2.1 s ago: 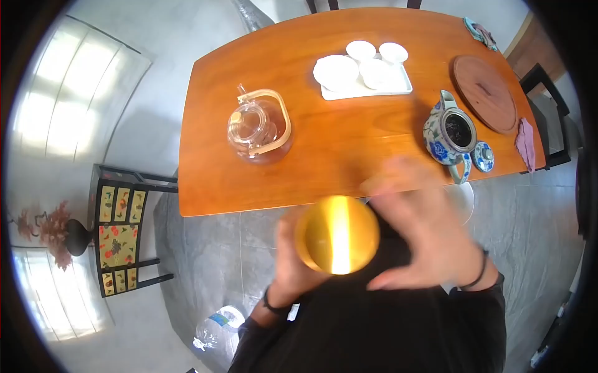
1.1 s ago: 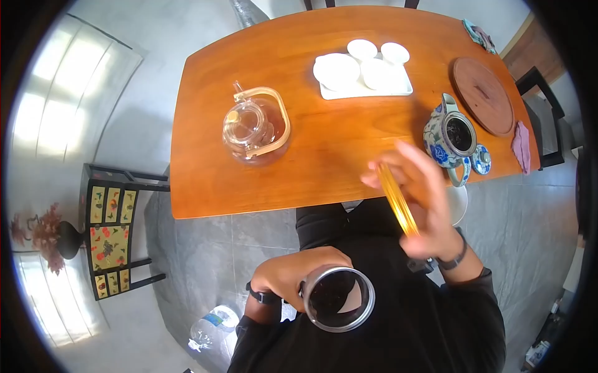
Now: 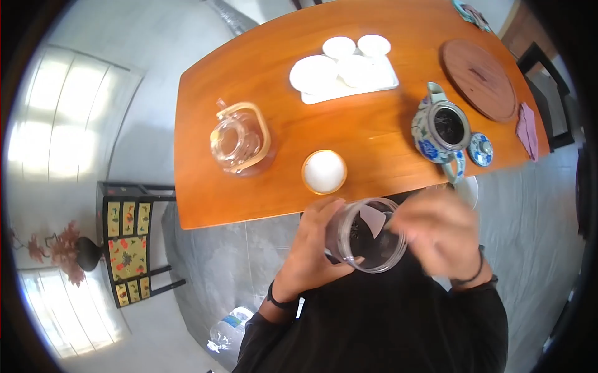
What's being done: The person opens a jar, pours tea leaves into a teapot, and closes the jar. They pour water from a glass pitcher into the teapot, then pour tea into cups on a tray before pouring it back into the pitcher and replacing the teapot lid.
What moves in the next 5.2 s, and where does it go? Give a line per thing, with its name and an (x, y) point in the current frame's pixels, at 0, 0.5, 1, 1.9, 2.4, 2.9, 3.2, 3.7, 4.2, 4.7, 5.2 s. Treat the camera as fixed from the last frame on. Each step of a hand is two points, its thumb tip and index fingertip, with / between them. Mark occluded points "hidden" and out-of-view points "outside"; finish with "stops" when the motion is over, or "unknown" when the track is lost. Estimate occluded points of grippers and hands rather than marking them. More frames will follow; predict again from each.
clear tea jar: (364, 235) (418, 223) (404, 183) (418, 171) (345, 243) (318, 239) (317, 234) (317, 248) (184, 211) (180, 194) (180, 193)
gold jar lid: (324, 172) (324, 172) (324, 172) (324, 172) (324, 172) (313, 177) (321, 170) (308, 231) (160, 214) (153, 194) (153, 194)
left hand: (360, 257)/(344, 201) (396, 240)/(414, 197) (388, 209)/(383, 153) (404, 197)/(397, 136) (357, 261)/(335, 214) (330, 263)/(304, 220) (330, 262)/(303, 214) (346, 262)/(318, 209) (203, 208)/(179, 202) (196, 195)/(169, 192) (249, 166)/(220, 132)
right hand: (406, 231)/(405, 228) (399, 239)/(397, 237) (435, 199)/(431, 196) (432, 172)/(421, 169) (358, 265)/(351, 259) (321, 197)/(296, 169) (321, 197)/(308, 143) (328, 268)/(307, 223) (399, 220)/(411, 166) (506, 181)/(508, 177) (262, 152)/(275, 131)

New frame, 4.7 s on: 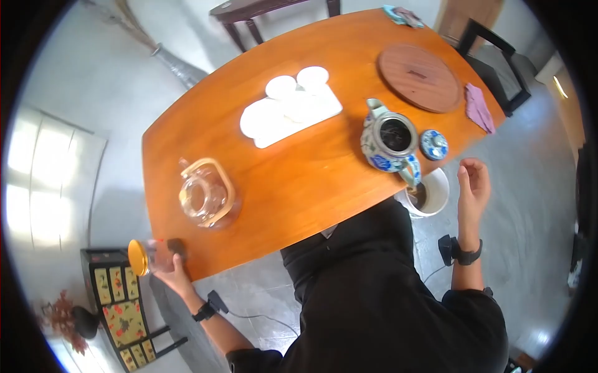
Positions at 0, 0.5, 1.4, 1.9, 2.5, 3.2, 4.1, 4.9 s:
glass pitcher with wooden handle: (207, 195) (206, 194) (276, 207) (454, 195) (460, 160) (462, 158) (465, 155) (468, 162)
left hand: (177, 253)/(152, 254) (219, 219)/(186, 193) (318, 238)/(283, 194) (456, 239)/(484, 185) (468, 207)/(477, 144) (478, 202)/(469, 131) (483, 195)/(459, 119) (485, 199)/(463, 127)
right hand: (464, 167)/(465, 163) (228, 204)/(236, 182) (268, 205)/(242, 161) (508, 168)/(498, 131) (488, 119)/(472, 96) (468, 106)/(449, 90) (449, 88)/(436, 77) (451, 90)/(438, 78)

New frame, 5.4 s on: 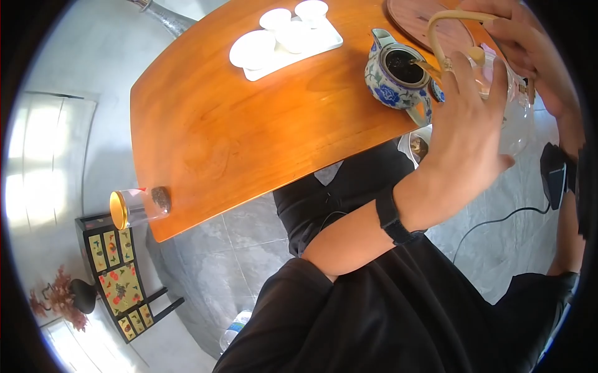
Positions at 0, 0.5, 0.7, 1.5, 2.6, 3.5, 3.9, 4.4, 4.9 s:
glass pitcher with wooden handle: (492, 103) (459, 88) (302, 109) (177, 143) (182, 133) stops
blue and white teapot lid: (436, 90) (436, 90) (436, 90) (436, 90) (436, 90) (441, 73) (410, 44) stops
left hand: (500, 157)/(493, 64) (455, 147)/(485, 75) (332, 154)/(336, 79) (190, 166)/(173, 134) (267, 177)/(210, 149) (417, 143)/(402, 79) (404, 132)/(361, 82) (384, 138)/(347, 90) (421, 109)/(388, 49)
right hand: (493, 37)/(467, 18) (524, 36)/outside (347, 18)/outside (150, 135)/(150, 112) (316, 137)/(313, 115) (444, 78)/(449, 77) (414, 59)/(417, 51) (438, 84)/(443, 68) (419, 108)/(427, 110)

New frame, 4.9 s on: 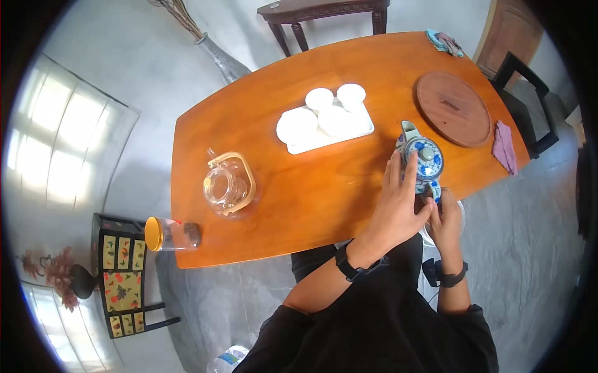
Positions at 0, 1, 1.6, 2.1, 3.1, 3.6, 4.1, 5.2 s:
blue and white teapot: (419, 163) (419, 163) (419, 163) (419, 163) (415, 183) (322, 154) (313, 149) (308, 136)
blue and white teapot lid: (423, 158) (423, 158) (423, 158) (423, 158) (418, 181) (302, 146) (288, 136) (284, 124)
white gaiwan lid: (297, 125) (300, 123) (336, 227) (295, 213) stops
left hand: (430, 201)/(411, 150) (302, 119)/(301, 109) (320, 229)/(328, 215) (284, 224)/(292, 209) (422, 219)/(438, 181) (339, 189)/(330, 140) (324, 180)/(312, 127) unknown
right hand: (431, 198)/(437, 199) (430, 232)/(436, 227) (334, 246)/(329, 205) (302, 230)/(290, 195) (450, 200)/(437, 210) (362, 155)/(370, 188) (344, 142)/(354, 177) (333, 121)/(342, 149)

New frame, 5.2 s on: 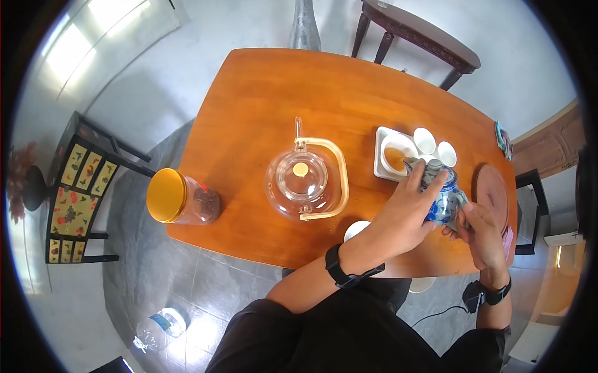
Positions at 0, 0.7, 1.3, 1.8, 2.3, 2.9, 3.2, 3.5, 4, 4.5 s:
blue and white teapot: (441, 192) (441, 190) (444, 189) (452, 191) (475, 244) (476, 237) (476, 237) (477, 244) stops
blue and white teapot lid: (436, 172) (433, 168) (438, 167) (461, 188) (483, 244) (484, 234) stops
white gaiwan lid: (358, 233) (358, 233) (358, 233) (358, 233) (358, 233) (358, 233) (358, 233) (360, 235) (365, 239) (435, 188)
right hand: (471, 199)/(461, 222) (472, 198)/(461, 210) (476, 198)/(464, 211) (469, 230)/(460, 231) (465, 271)/(460, 275) (467, 263)/(464, 264) (468, 272)/(466, 265) (480, 289)/(484, 282) (414, 289)/(417, 286) (453, 195)/(453, 186)

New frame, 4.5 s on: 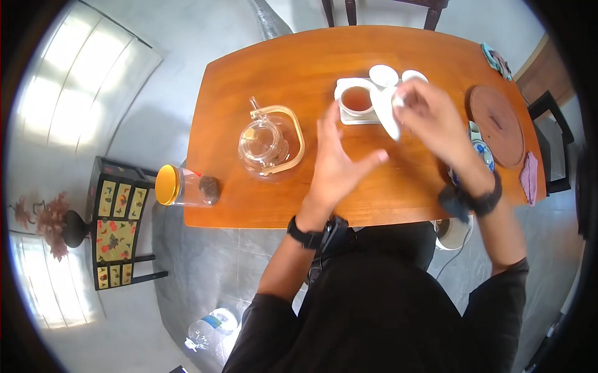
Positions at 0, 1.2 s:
white gaiwan lid: (387, 111) (361, 92)
left hand: (386, 157)/(336, 100) (373, 115)/(352, 70)
right hand: (398, 108)/(398, 100) (401, 104)/(403, 85)

